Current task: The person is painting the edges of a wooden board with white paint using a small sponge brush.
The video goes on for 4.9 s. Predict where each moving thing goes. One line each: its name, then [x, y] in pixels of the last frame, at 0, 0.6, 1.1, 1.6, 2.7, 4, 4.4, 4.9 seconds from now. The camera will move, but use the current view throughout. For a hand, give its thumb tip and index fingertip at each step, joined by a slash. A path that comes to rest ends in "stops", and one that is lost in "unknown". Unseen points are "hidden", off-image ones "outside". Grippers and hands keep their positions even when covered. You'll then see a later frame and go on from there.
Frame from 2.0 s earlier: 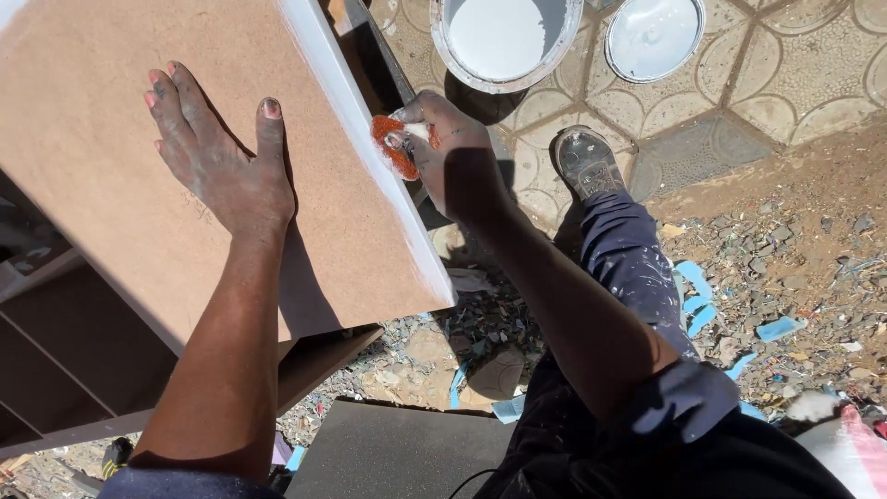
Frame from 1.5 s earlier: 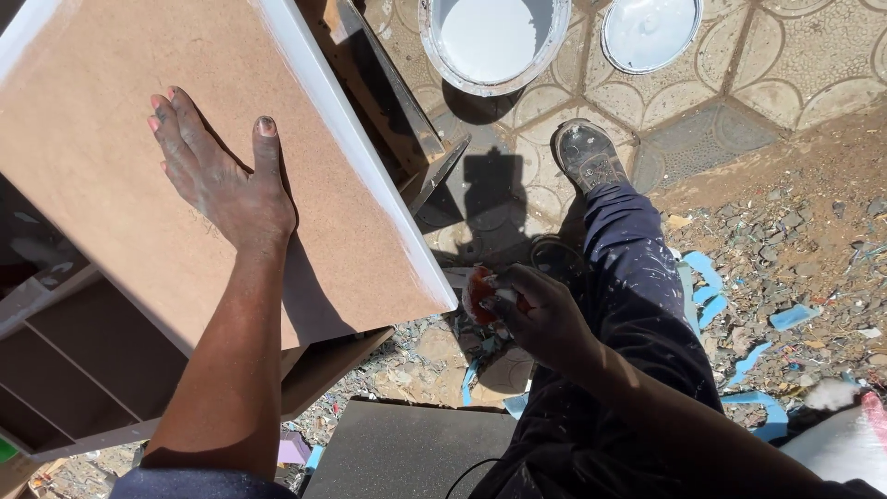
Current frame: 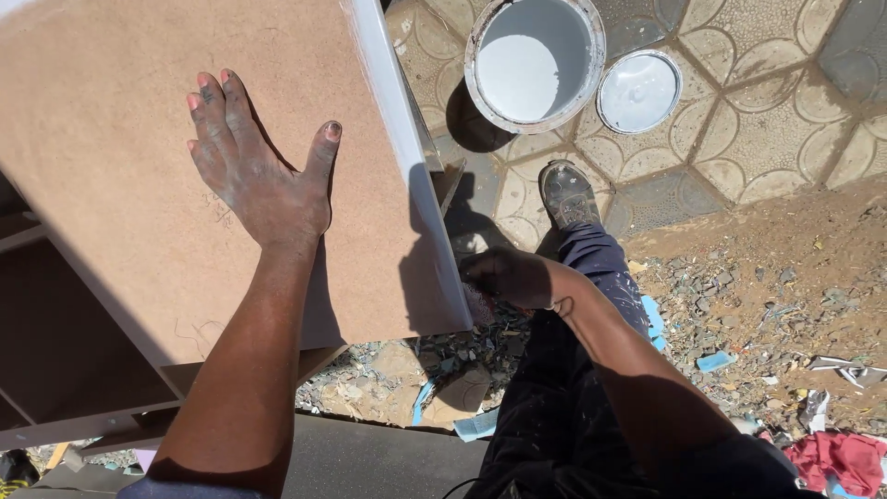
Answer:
orange sponge brush: [478, 298] [437, 57] [494, 366] [502, 352] [515, 354] [526, 242] [453, 178] [533, 63]
wooden board with white edges: [222, 159] [222, 159] [222, 159] [222, 159] [222, 159] [255, 200] [220, 170] [217, 147]
left hand: [336, 127]/[228, 77] [345, 133]/[230, 85] [340, 134]/[236, 87] [342, 134]/[240, 91] [331, 131]/[233, 95] [435, 268]/[444, 244] [442, 225]/[457, 205] [524, 145]/[526, 147]
right hand: [476, 284]/[459, 278] [450, 57]/[446, 36] [525, 362]/[499, 350] [528, 340]/[510, 326] [522, 346]/[510, 326] [487, 203]/[475, 160] [384, 115]/[391, 55] [531, 54]/[542, 24]

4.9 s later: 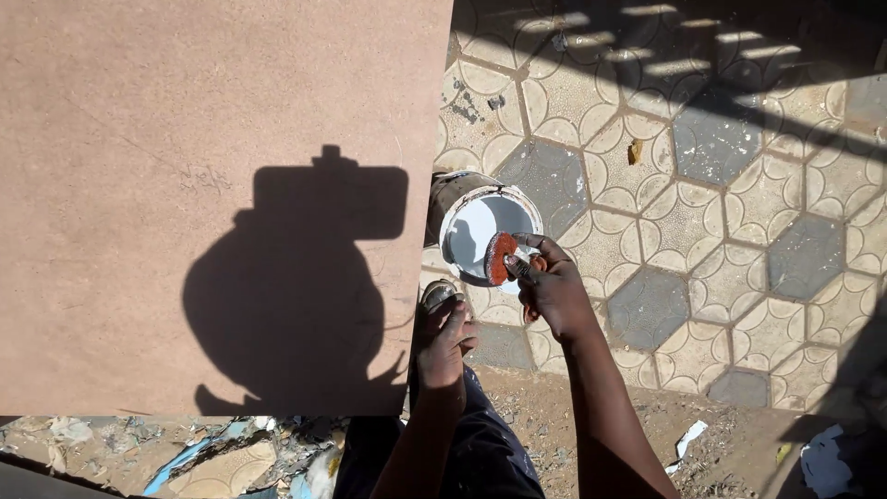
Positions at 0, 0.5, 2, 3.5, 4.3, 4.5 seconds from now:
orange sponge brush: [503, 259] [480, 215] [473, 211] [505, 263] [424, 308] [443, 278]
left hand: [465, 303]/[458, 297] [463, 289]/[440, 275] [427, 274]/[435, 268] [477, 338]/[482, 345] [341, 214]/[295, 267] [339, 214]/[296, 268]
right hand: [508, 258]/[517, 237] [477, 222]/[488, 208] [476, 221]/[482, 211] [527, 268]/[506, 240] [414, 320]/[426, 296] [432, 297]/[438, 285]

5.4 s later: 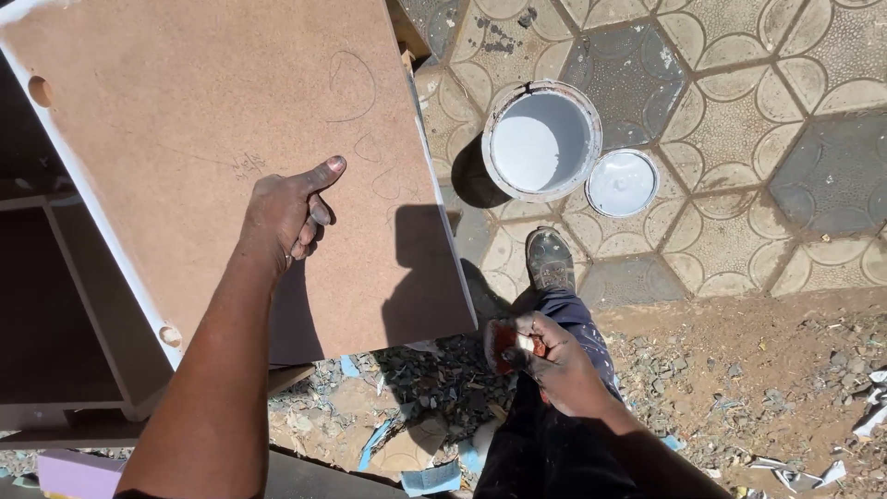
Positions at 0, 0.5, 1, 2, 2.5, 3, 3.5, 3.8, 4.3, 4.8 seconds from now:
orange sponge brush: [504, 347] [428, 108] [453, 195] [391, 118] [513, 318] [489, 335] [437, 195] [486, 338] [459, 236] [468, 220]
left hand: [343, 158]/[324, 213] [279, 63]/[194, 38] [279, 59]/[193, 39] [332, 99]/[252, 75] [335, 91]/[257, 62] [337, 92]/[255, 61] [338, 91]/[259, 58] [333, 92]/[250, 59] [327, 96]/[248, 65] [349, 143]/[277, 106]
right hand: [517, 364]/[510, 317] [429, 101]/[434, 98] [460, 181]/[459, 179] [410, 119]/[422, 111] [519, 324]/[519, 301] [491, 339]/[484, 327] [455, 192]/[426, 173] [489, 318]/[469, 317] [475, 245]/[456, 249] [484, 222]/[474, 206]

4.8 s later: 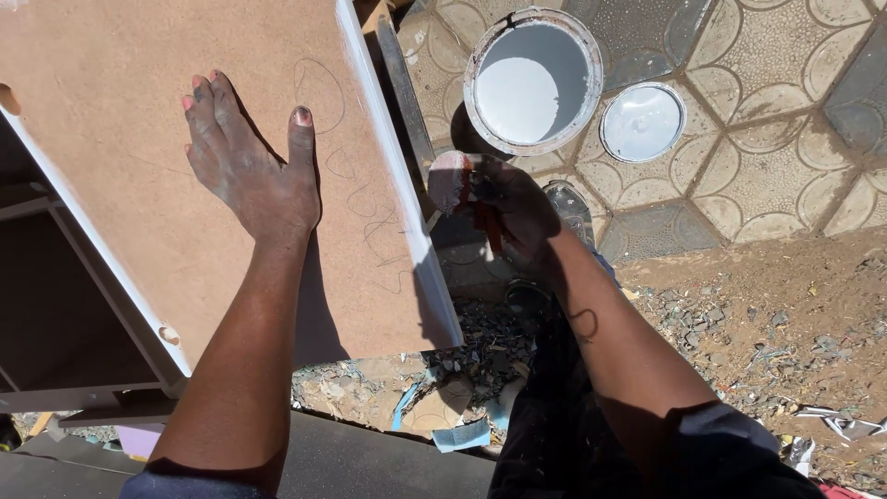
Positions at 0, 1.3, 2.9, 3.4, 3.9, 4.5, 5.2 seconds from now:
orange sponge brush: [455, 184] [389, 66] hidden outside [457, 181] [517, 79] [527, 103]
left hand: [300, 112]/[216, 78] [273, 21]/outside [295, 36]/[168, 7] [214, 41]/[168, 6] [250, 39]/outside [401, 146]/[402, 121] [498, 201]/[514, 193]
right hand: [472, 186]/[462, 168] [385, 64]/[395, 55] unknown

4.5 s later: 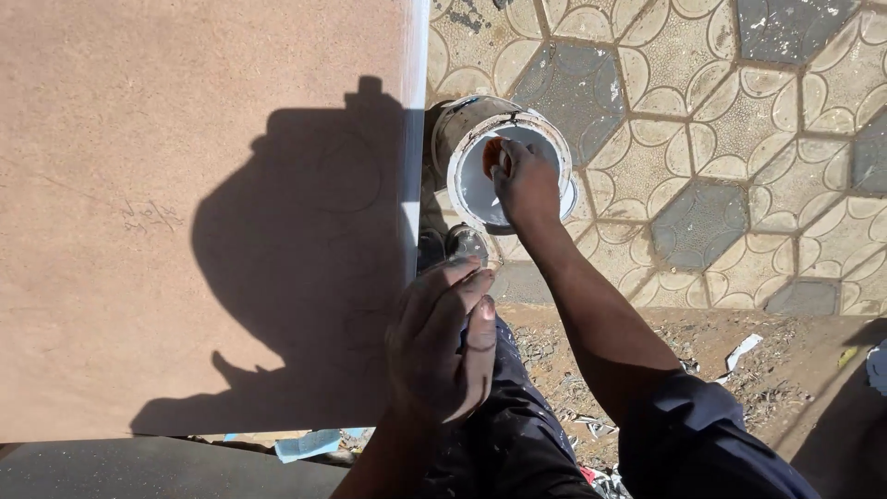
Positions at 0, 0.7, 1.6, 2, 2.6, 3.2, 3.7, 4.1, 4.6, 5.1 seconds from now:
orange sponge brush: [493, 158] [499, 187] [514, 185] [544, 134] [544, 138] [560, 195] [564, 211] [556, 205] [496, 207] [453, 44]
left hand: [471, 293]/[477, 266] [509, 326]/[501, 299] [481, 265]/[467, 251] [492, 221]/[466, 216] [473, 220]/[445, 213] [462, 180]/[438, 167] [468, 227]/[455, 221] [501, 273]/[499, 251] [363, 86]/[350, 171] [333, 56]/[274, 144]
right hand: [500, 172]/[508, 143] [515, 171]/[518, 169] [524, 170]/[534, 159] [556, 141]/[567, 127] [554, 152]/[560, 151] [564, 209]/[574, 209] [583, 218]/[579, 197] [568, 211]/[557, 206] [509, 218]/[517, 202] [457, 66]/[459, 48]

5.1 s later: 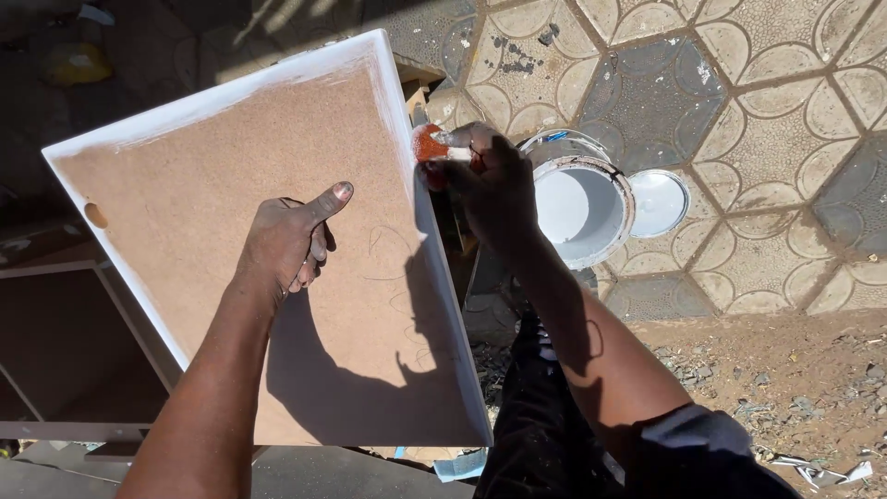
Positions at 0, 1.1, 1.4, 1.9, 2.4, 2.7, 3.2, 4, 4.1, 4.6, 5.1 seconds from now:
orange sponge brush: [432, 150] [416, 134] [407, 1] [473, 330] [342, 40] [438, 341] [454, 179] [427, 45] [401, 58] [476, 339] [392, 66]
left hand: [350, 189]/[324, 254] [352, 198]/[325, 255] [356, 192]/[313, 255] [352, 197]/[324, 253] [346, 193]/[317, 250] [351, 190]/[303, 246] [352, 190]/[321, 249] [351, 191]/[312, 254] [353, 189]/[310, 253] [355, 181]/[319, 244] [356, 185]/[318, 248]
right hand: [439, 164]/[437, 151] [426, 134]/[428, 139] [409, 13]/[424, 9] [481, 330]/[483, 333] [361, 36]/[368, 51] [453, 347]/[437, 340] [475, 185]/[479, 166] [448, 55]/[435, 38] [425, 52]/[405, 36] [473, 310]/[457, 312] [417, 71]/[389, 49]

